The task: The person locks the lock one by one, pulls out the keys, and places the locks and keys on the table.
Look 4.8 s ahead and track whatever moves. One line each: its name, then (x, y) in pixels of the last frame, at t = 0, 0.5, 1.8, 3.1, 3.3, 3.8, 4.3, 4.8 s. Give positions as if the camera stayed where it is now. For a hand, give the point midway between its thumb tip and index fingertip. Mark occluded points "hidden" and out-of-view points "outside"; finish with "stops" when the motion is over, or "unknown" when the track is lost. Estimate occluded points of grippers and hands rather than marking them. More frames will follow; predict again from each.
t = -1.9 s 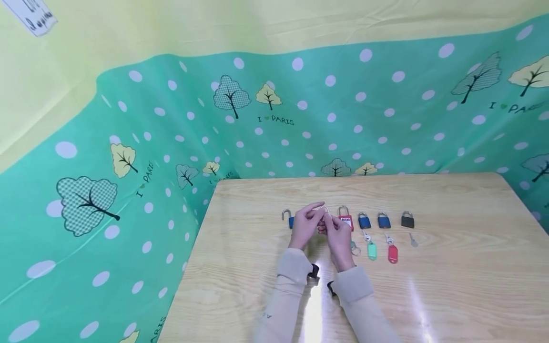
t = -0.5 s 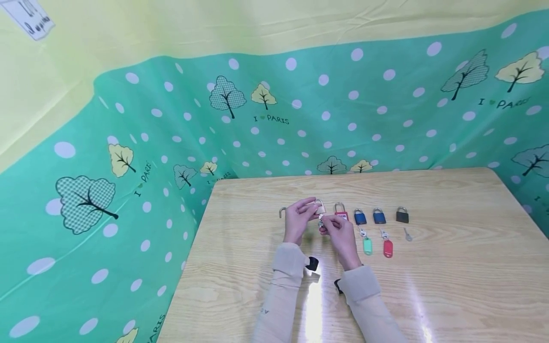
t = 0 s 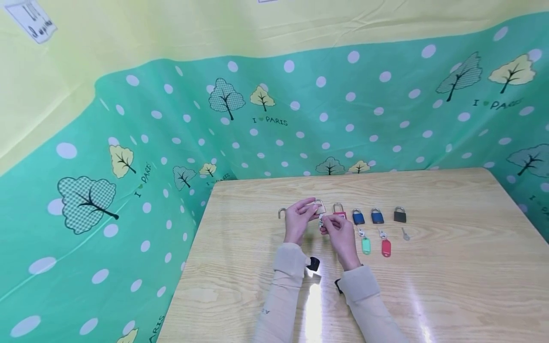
small brass padlock: (319, 209) (308, 201) (313, 216) stops
small silver keys on a ring: (323, 224) (322, 229) (319, 238) hidden hidden hidden hidden hidden
left hand: (314, 203) (302, 196) (312, 214) (310, 214) (305, 211) (291, 211) (289, 216) (291, 217)
right hand: (320, 219) (321, 224) (318, 234) (317, 236) (318, 235) (314, 226) (303, 229) (294, 232)

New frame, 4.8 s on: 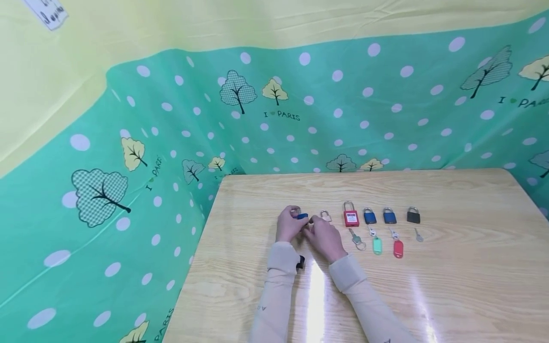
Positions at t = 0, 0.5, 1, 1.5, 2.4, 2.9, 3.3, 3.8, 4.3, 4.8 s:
blue padlock: (301, 215) (305, 215) (309, 219) (309, 217) (308, 214) (312, 213) (314, 211) (312, 213) (307, 211) (300, 208)
left hand: (301, 215) (302, 212) (302, 209) (304, 207) (304, 204) (309, 202) (309, 200) (307, 203) (299, 200) (291, 197)
right hand: (304, 229) (303, 227) (302, 226) (301, 226) (300, 223) (306, 216) (307, 216) (308, 218) (306, 222) (310, 227)

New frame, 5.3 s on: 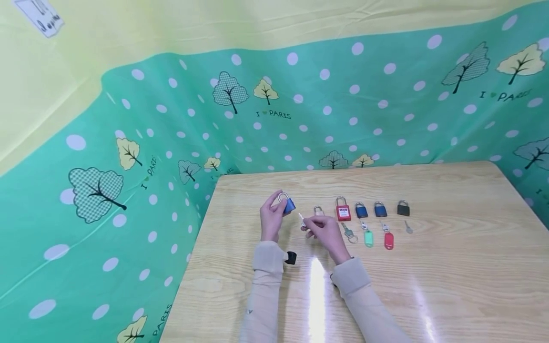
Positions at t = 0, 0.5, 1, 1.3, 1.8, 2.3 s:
left hand: (280, 196) (286, 206) (288, 208) stops
right hand: (300, 222) (297, 230) (298, 236) (298, 234) stops

